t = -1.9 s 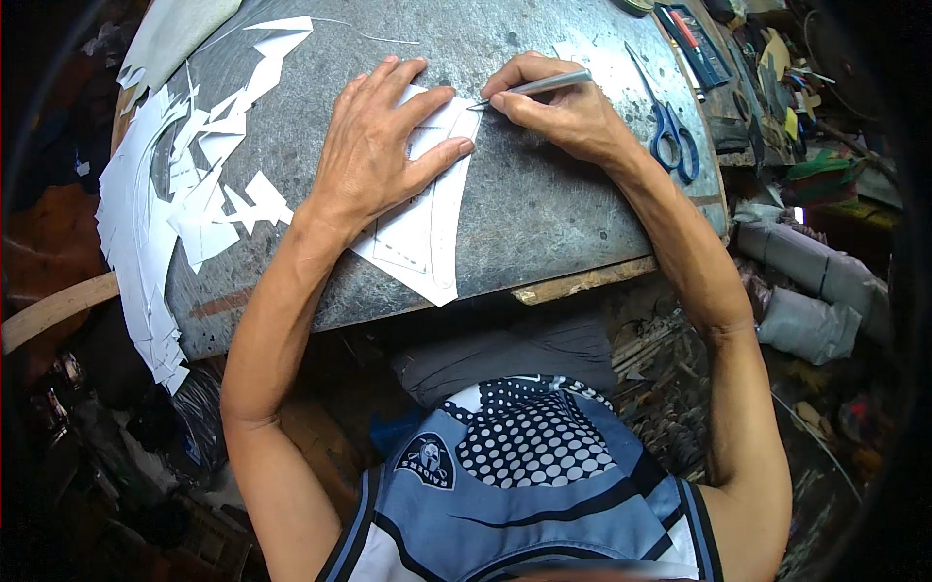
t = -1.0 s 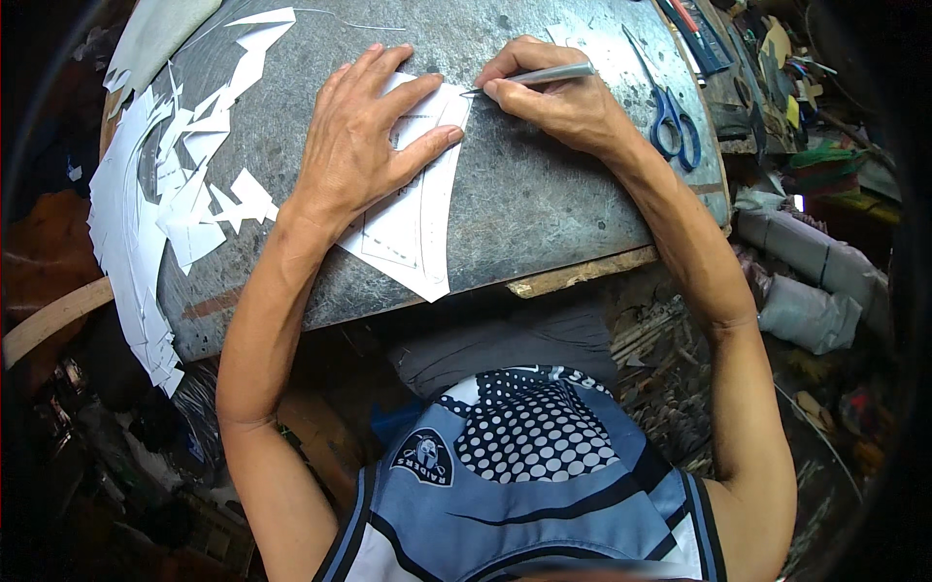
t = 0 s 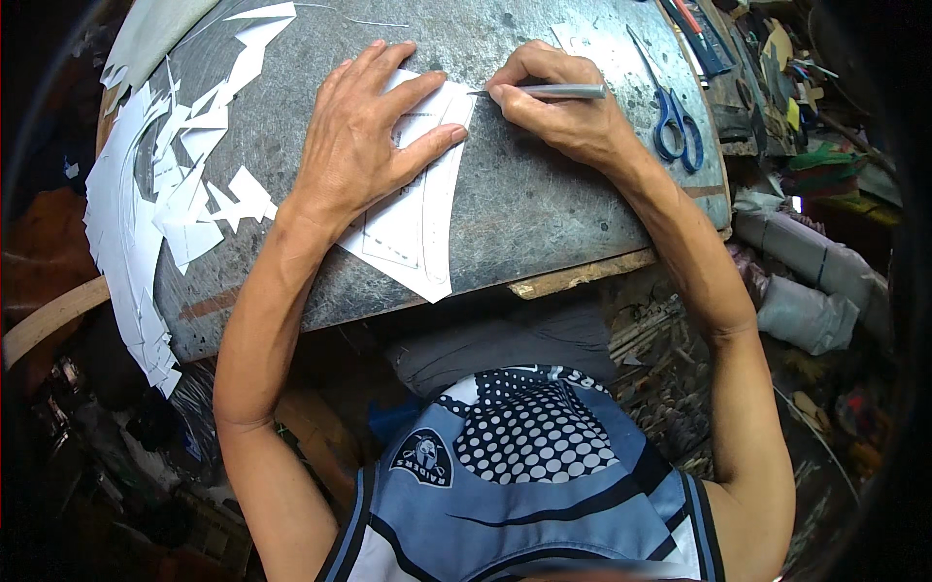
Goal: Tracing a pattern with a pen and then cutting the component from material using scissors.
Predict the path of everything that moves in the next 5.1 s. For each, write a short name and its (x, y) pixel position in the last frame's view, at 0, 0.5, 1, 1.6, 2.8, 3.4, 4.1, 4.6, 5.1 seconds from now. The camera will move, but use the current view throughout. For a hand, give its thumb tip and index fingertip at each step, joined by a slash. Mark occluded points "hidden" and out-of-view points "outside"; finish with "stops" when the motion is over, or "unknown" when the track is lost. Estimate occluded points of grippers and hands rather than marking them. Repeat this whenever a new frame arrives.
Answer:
silver craft knife: (542, 90) (539, 100) (543, 103) (545, 110) (502, 64) (456, 28) (460, 37) stops
white paper pattern piece: (415, 198) (415, 198) (415, 198) (415, 198) (391, 174) (386, 161) stops
left hand: (448, 139)/(435, 80) (451, 136)/(445, 86) (454, 135)/(445, 86) (456, 135)/(447, 84) (366, 60)/(377, 29) (380, 72)/(374, 59) (384, 78)/(377, 60) stops
right hand: (502, 99)/(499, 92) (495, 104)/(500, 98) (499, 105)/(504, 102) (500, 106)/(510, 106) (465, 72)/(465, 65) (411, 44)/(413, 45) (413, 47)/(421, 50) stops

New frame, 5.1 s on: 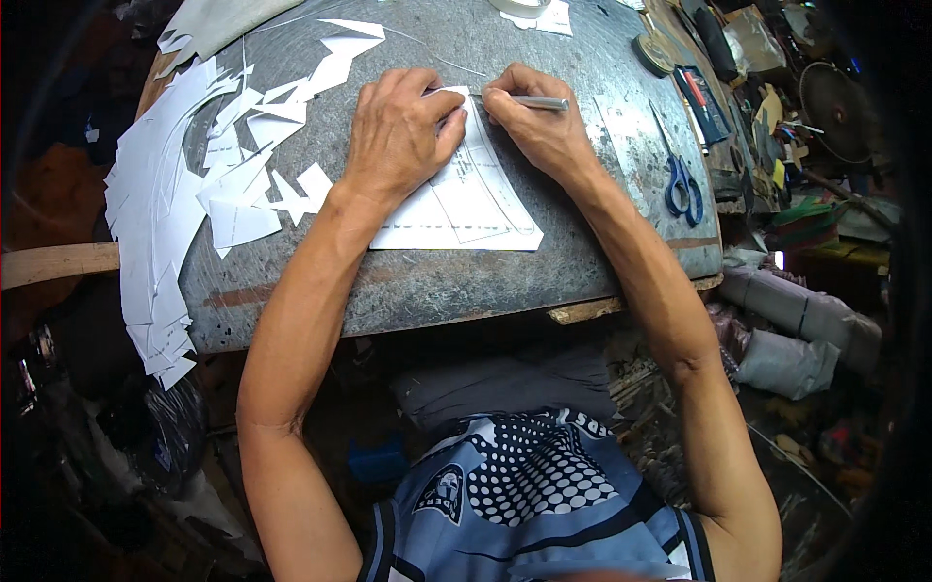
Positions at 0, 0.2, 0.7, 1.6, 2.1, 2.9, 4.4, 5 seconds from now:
silver craft knife: (526, 100) (526, 103) (528, 106) (537, 110) (533, 109) (527, 111) (522, 139) (527, 141)
right hand: (488, 96)/(489, 103) (488, 97)/(491, 104) (490, 97)/(491, 109) (499, 97)/(495, 104) (504, 104)/(497, 100) (496, 107)/(490, 108) (491, 123)/(494, 126) (497, 123)/(498, 127)

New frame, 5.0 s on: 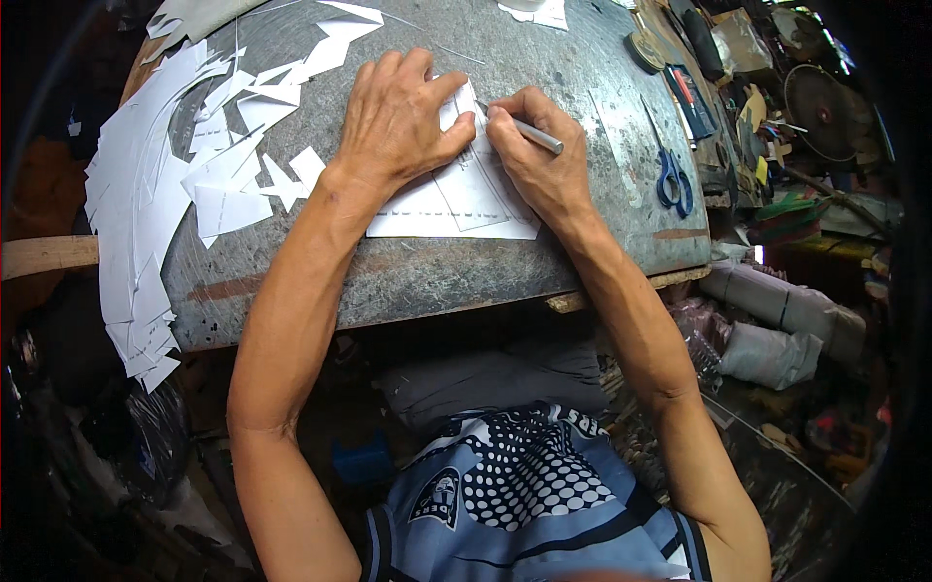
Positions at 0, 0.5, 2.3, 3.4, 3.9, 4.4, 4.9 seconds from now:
silver craft knife: (526, 129) (519, 107) (493, 90) (593, 102) (557, 107) (524, 110) (519, 110)
white paper pattern piece: (460, 180) (452, 170) (431, 179) (450, 174) (453, 176) (463, 182) (463, 182)
left hand: (463, 115)/(455, 76) (424, 85)/(434, 61) (425, 93)/(433, 49) (435, 82)/(420, 50) (435, 89)/(433, 71) (445, 93)/(443, 75) (445, 97)/(446, 82)
right hand: (497, 111)/(496, 116) (489, 98)/(489, 102) (475, 89)/(462, 86) (575, 95)/(557, 82) (534, 100)/(517, 96) (499, 104)/(486, 102) (491, 105)/(480, 106)

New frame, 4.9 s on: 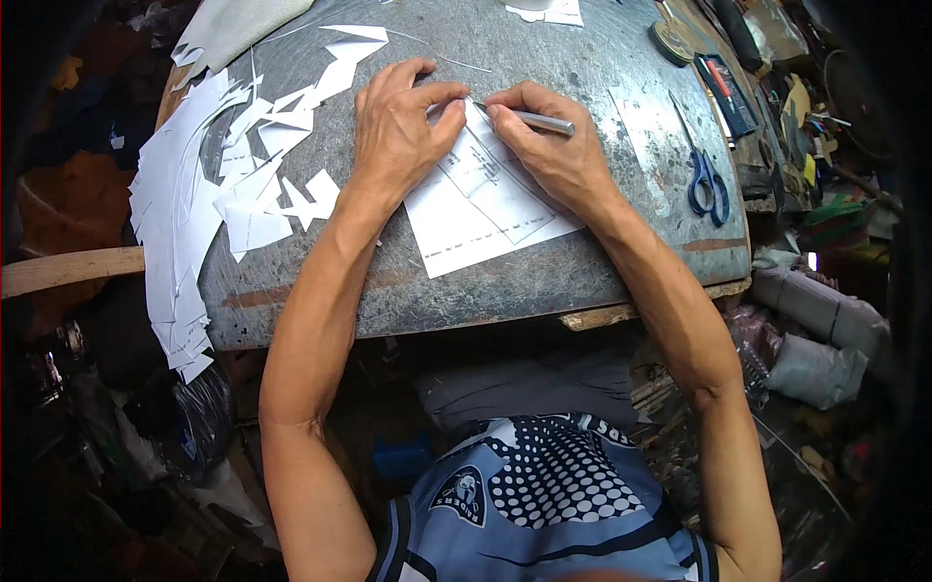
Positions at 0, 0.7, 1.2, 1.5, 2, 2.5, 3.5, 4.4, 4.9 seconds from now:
silver craft knife: (529, 118) (525, 131) (530, 135) (534, 140) (540, 147) (550, 157) (572, 171) (590, 187) (601, 197)
right hand: (497, 116)/(489, 116) (492, 126)/(491, 120) (495, 129)/(495, 124) (498, 133)/(498, 128) (508, 142)/(506, 138) (518, 151)/(516, 143) (538, 170)/(538, 162) (561, 186)/(557, 177) (572, 195)/(566, 186)

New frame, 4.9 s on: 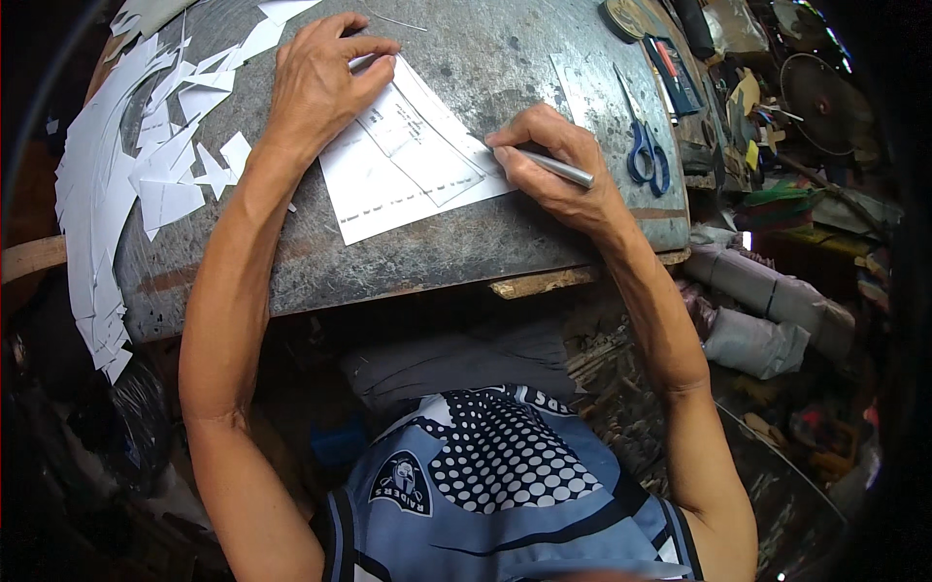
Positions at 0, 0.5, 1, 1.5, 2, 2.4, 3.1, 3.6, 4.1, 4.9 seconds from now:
silver craft knife: (537, 160) (547, 167) (556, 171) (563, 178) (574, 188) (579, 198) (568, 245) (550, 245) (575, 235) (568, 205)
white paper pattern piece: (400, 156) (400, 157) (399, 157) (397, 159) (397, 158) (394, 160) (392, 147) (419, 160) (439, 174) (439, 174)
left hand: (385, 64)/(383, 45) (382, 64)/(381, 46) (383, 64)/(380, 46) (379, 64)/(379, 45) (379, 65)/(378, 43) (378, 66)/(377, 44) (365, 47)/(379, 26) (431, 142)/(456, 106) (449, 139)/(466, 110) (464, 134)/(474, 119)
right hand: (507, 157)/(500, 148) (514, 165)/(506, 153) (521, 169)/(511, 155) (529, 175)/(519, 162) (540, 185)/(530, 173) (549, 196)/(538, 180) (528, 214)/(532, 195) (501, 209)/(503, 191) (519, 196)/(524, 176) (524, 181)/(521, 168)

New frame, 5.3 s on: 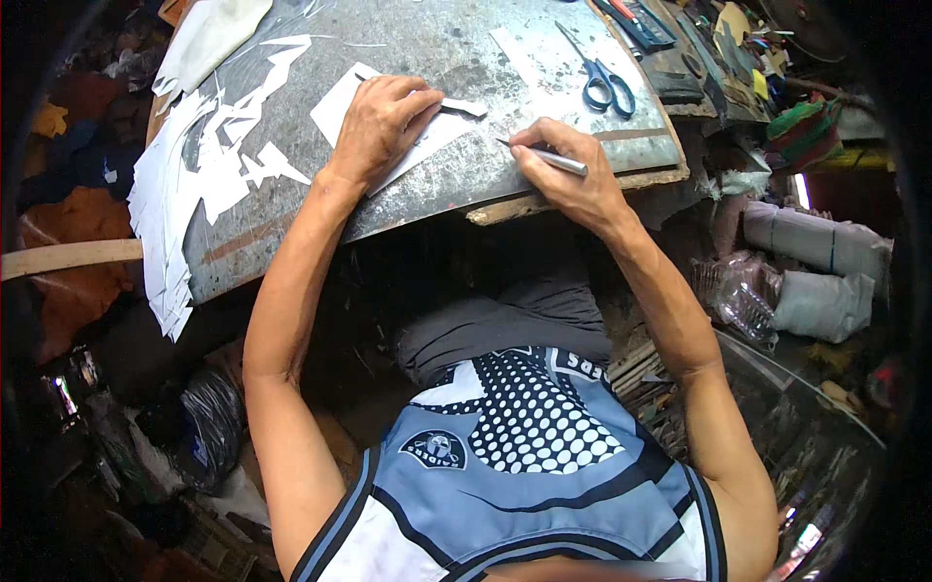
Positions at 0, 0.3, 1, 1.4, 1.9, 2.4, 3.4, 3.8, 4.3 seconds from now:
silver craft knife: (546, 157) (582, 130) (491, 125) (496, 120) stops
white paper pattern piece: (393, 132) (393, 132) (393, 132) (362, 136) (359, 142) (398, 150) stops
narrow curved white paper strip: (446, 102) (429, 93) (342, 23) (303, 26) (231, 43) (321, 69) (338, 186) (434, 194) (385, 195)
left hand: (432, 109)/(436, 96) (423, 89)/(424, 77) (328, 12)/(346, 15) (282, 14)/(303, 12) (206, 29)/(222, 22) (275, 43)/(297, 28) (176, 167)/(191, 126) (419, 199)/(420, 181) (385, 130)/(391, 128)
right hand: (521, 153)/(520, 147) (541, 119)/(526, 109) (492, 110)/(468, 92) (381, 163)/(387, 127) (375, 172)/(383, 130) (412, 133)/(406, 88) (429, 195)/(432, 193) (464, 199)/(471, 183) (601, 79)/(612, 66)

